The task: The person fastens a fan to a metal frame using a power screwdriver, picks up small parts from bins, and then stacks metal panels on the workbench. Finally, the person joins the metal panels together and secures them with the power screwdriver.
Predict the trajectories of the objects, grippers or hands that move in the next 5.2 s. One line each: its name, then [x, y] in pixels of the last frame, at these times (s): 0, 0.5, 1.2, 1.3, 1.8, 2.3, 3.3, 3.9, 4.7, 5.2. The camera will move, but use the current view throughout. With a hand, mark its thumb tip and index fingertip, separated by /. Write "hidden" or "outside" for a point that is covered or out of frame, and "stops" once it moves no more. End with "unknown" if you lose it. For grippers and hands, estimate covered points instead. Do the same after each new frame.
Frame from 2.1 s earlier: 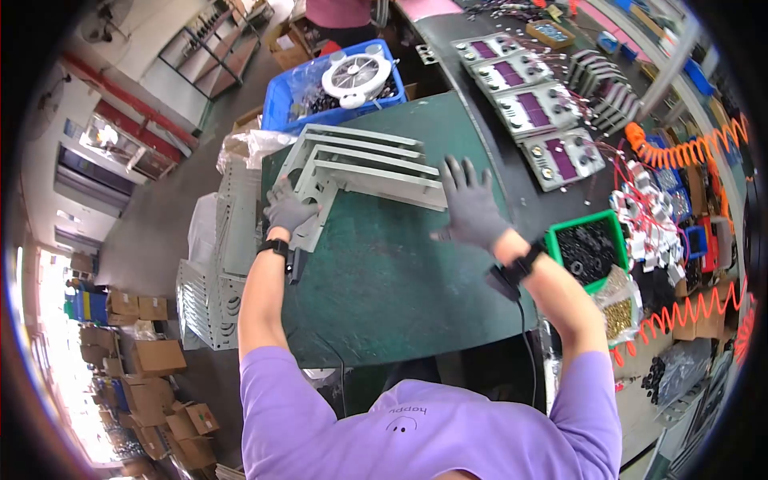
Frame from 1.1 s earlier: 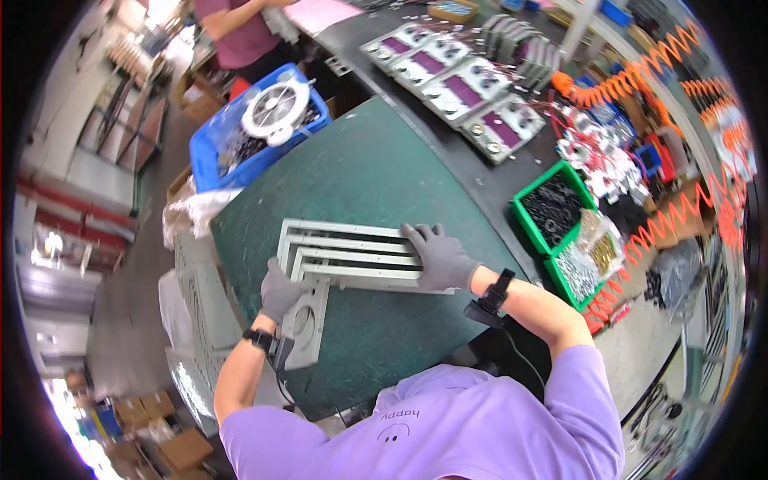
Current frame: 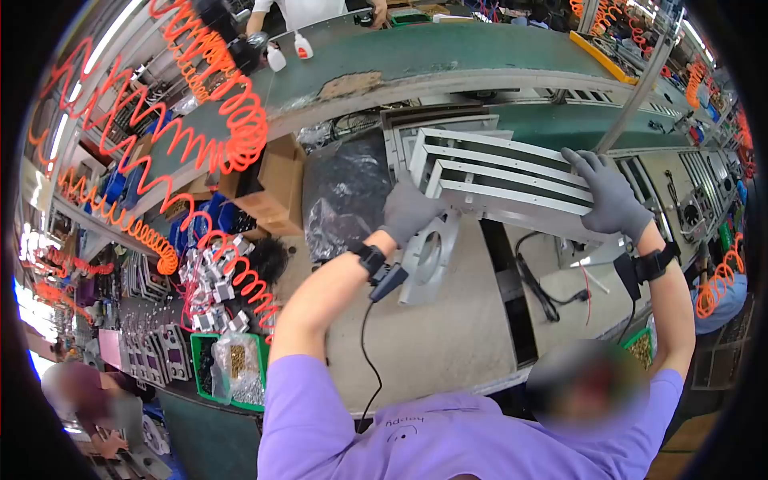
stack of grey L-shaped metal panels: [486, 186] [468, 172] [453, 169] [452, 169] [454, 172] [454, 163] [447, 155] [436, 164] hidden hidden
stack of grey L-shaped metal panels: hidden hidden hidden hidden hidden hidden hidden [166, 435] [173, 446] outside
left hand: [442, 204]/[410, 183] [453, 178]/[423, 163] [430, 201]/[418, 177] [427, 201]/[410, 181] [422, 178]/[409, 160] [410, 156]/[401, 147] [396, 243]/[397, 243] [253, 432]/[258, 429] [191, 476]/outside outside
right hand: [590, 210]/[567, 150] [533, 174]/[517, 136] [503, 161]/[490, 132] [492, 163]/[487, 134] [431, 207]/[437, 196] [426, 187]/[432, 170] [415, 174]/[415, 162] [428, 209]/[439, 187] [186, 437]/[162, 411] [204, 457]/[182, 442]

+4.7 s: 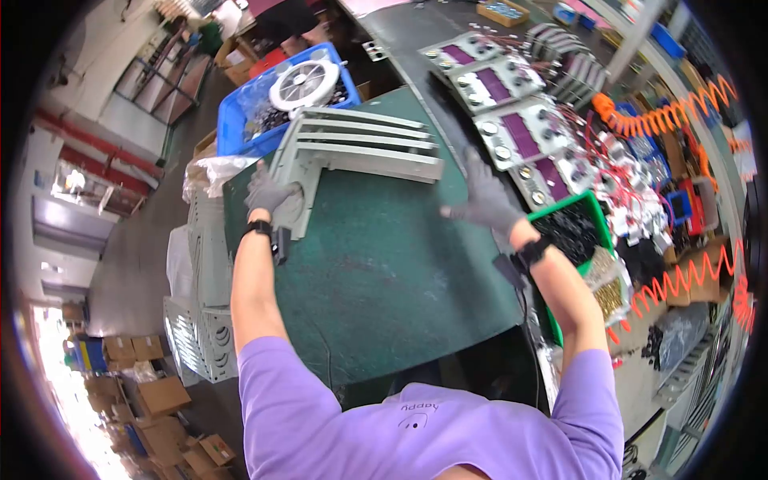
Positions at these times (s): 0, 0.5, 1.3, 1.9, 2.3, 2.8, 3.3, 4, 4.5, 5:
stack of grey L-shaped metal panels: [342, 144] [309, 217] [283, 345] [296, 327] [311, 321] stops
grey L-shaped metal panel with round cutout: hidden hidden hidden [331, 331] [411, 408] [601, 444] [600, 430] [600, 433] [608, 427] [608, 427]
grey L-shaped metal panel with round cutout: hidden hidden hidden hidden [356, 364] [577, 401] [599, 398] [605, 406] stops
left hand: [293, 188]/[258, 160] [280, 254]/[260, 243] [254, 370]/[243, 351] [279, 341]/[279, 325] [309, 360]/[309, 351] [565, 413]/[565, 405] [575, 403]/[581, 397] [582, 421]/[575, 416] [572, 422]/[578, 407] [557, 226]/[563, 219]
right hand: [446, 211]/[473, 148] [401, 242]/[403, 187] [312, 434]/[300, 406] [300, 440]/[294, 425] outside outside outside outside outside [581, 259]/[577, 247]

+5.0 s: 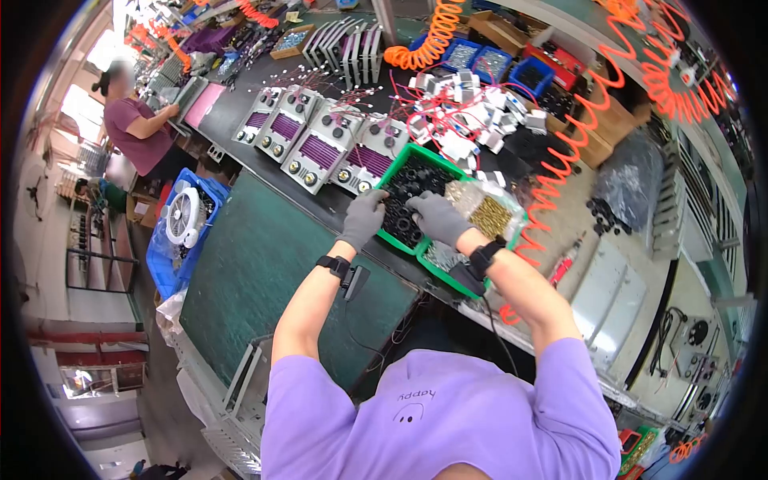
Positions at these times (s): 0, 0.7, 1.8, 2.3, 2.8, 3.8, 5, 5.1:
small black plastic ring: hidden [443, 181] [626, 344] [599, 359] [581, 361] hidden hidden hidden
left hand: [380, 204]/[384, 192] [410, 193]/[407, 179] [558, 372]/[554, 367] [574, 373]/[575, 371] [566, 372]/[568, 367] [569, 359]/[568, 351] [570, 360]/[572, 356] [568, 359]/[571, 359]
right hand: [418, 215]/[408, 207] [448, 178]/[441, 186] [629, 342]/[622, 340] [600, 359]/[595, 355] [586, 360]/[579, 357] [578, 354]/[576, 348] [588, 350]/[578, 345] [591, 353]/[582, 351]

